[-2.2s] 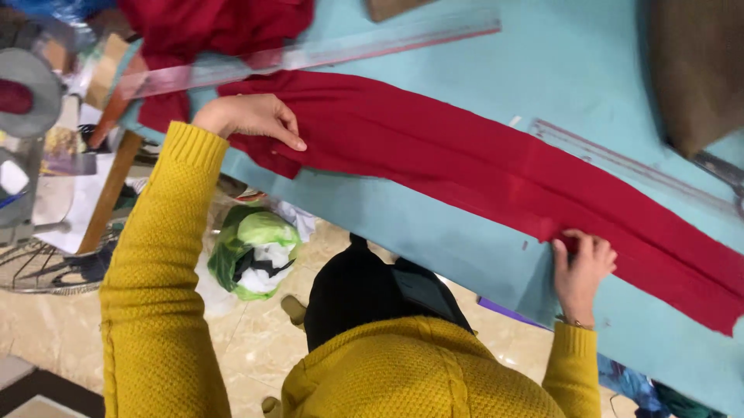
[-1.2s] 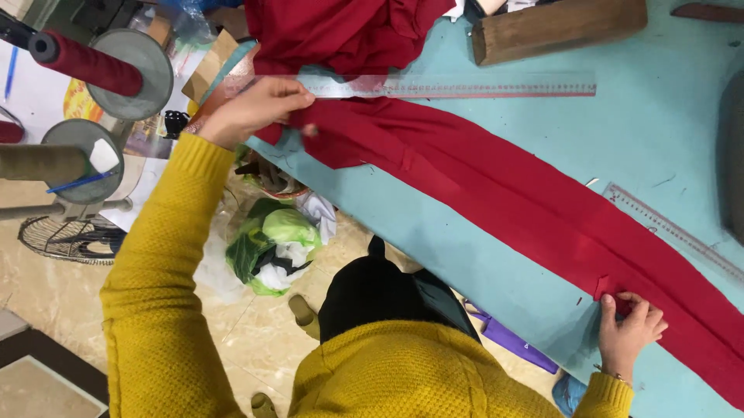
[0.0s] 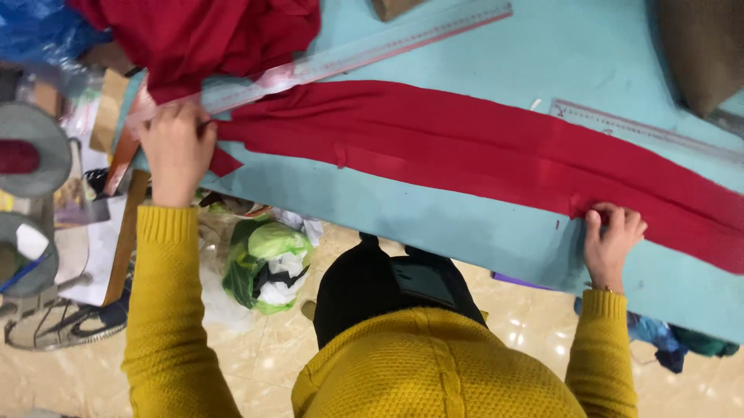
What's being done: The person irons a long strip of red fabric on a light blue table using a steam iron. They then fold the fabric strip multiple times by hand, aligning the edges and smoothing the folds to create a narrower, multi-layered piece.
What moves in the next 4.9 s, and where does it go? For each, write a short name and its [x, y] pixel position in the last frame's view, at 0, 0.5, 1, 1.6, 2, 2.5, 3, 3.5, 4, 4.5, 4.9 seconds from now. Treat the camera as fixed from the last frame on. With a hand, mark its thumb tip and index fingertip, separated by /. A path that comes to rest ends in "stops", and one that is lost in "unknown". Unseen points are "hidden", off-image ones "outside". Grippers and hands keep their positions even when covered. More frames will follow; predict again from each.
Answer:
long red fabric strip: [506, 153] [512, 153] [545, 161] [597, 182] [592, 177] [612, 177] [618, 177] [602, 172] [615, 178] [627, 185] [622, 181]
left hand: [214, 127]/[200, 122] [428, 173]/[428, 163] [459, 167]/[458, 162] [629, 261]/[658, 244] [651, 260]/[669, 246] [658, 258]/[674, 245] [651, 236]/[665, 222] [640, 234]/[645, 225] [645, 237]/[654, 233] [641, 251]/[651, 254] [653, 232]/[650, 229]
right hand: [592, 212]/[596, 208] [603, 224]/[610, 216] [643, 265]/[658, 259] [730, 288]/outside [743, 271]/outside outside outside outside outside outside outside

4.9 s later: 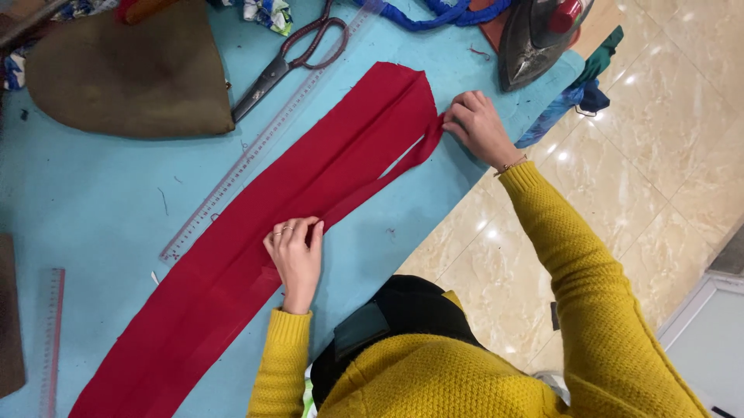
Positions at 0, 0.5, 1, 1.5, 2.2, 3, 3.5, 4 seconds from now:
long red fabric strip: [244, 246] [240, 245] [242, 245] [242, 246] [242, 251] [237, 263] stops
left hand: [321, 222]/[317, 222] [324, 201]/[320, 200] [325, 200]/[322, 199] [336, 230]/[336, 216] [323, 218]/[320, 220] [330, 247]/[322, 233] [325, 232]/[319, 236] [330, 235]/[325, 232]
right hand: [439, 124]/[448, 120] [433, 89]/[446, 98] [433, 83]/[450, 89] [428, 112]/[430, 104] [406, 155]/[406, 122] [440, 125]/[433, 112] [432, 104]/[442, 102] [436, 104]/[445, 83]

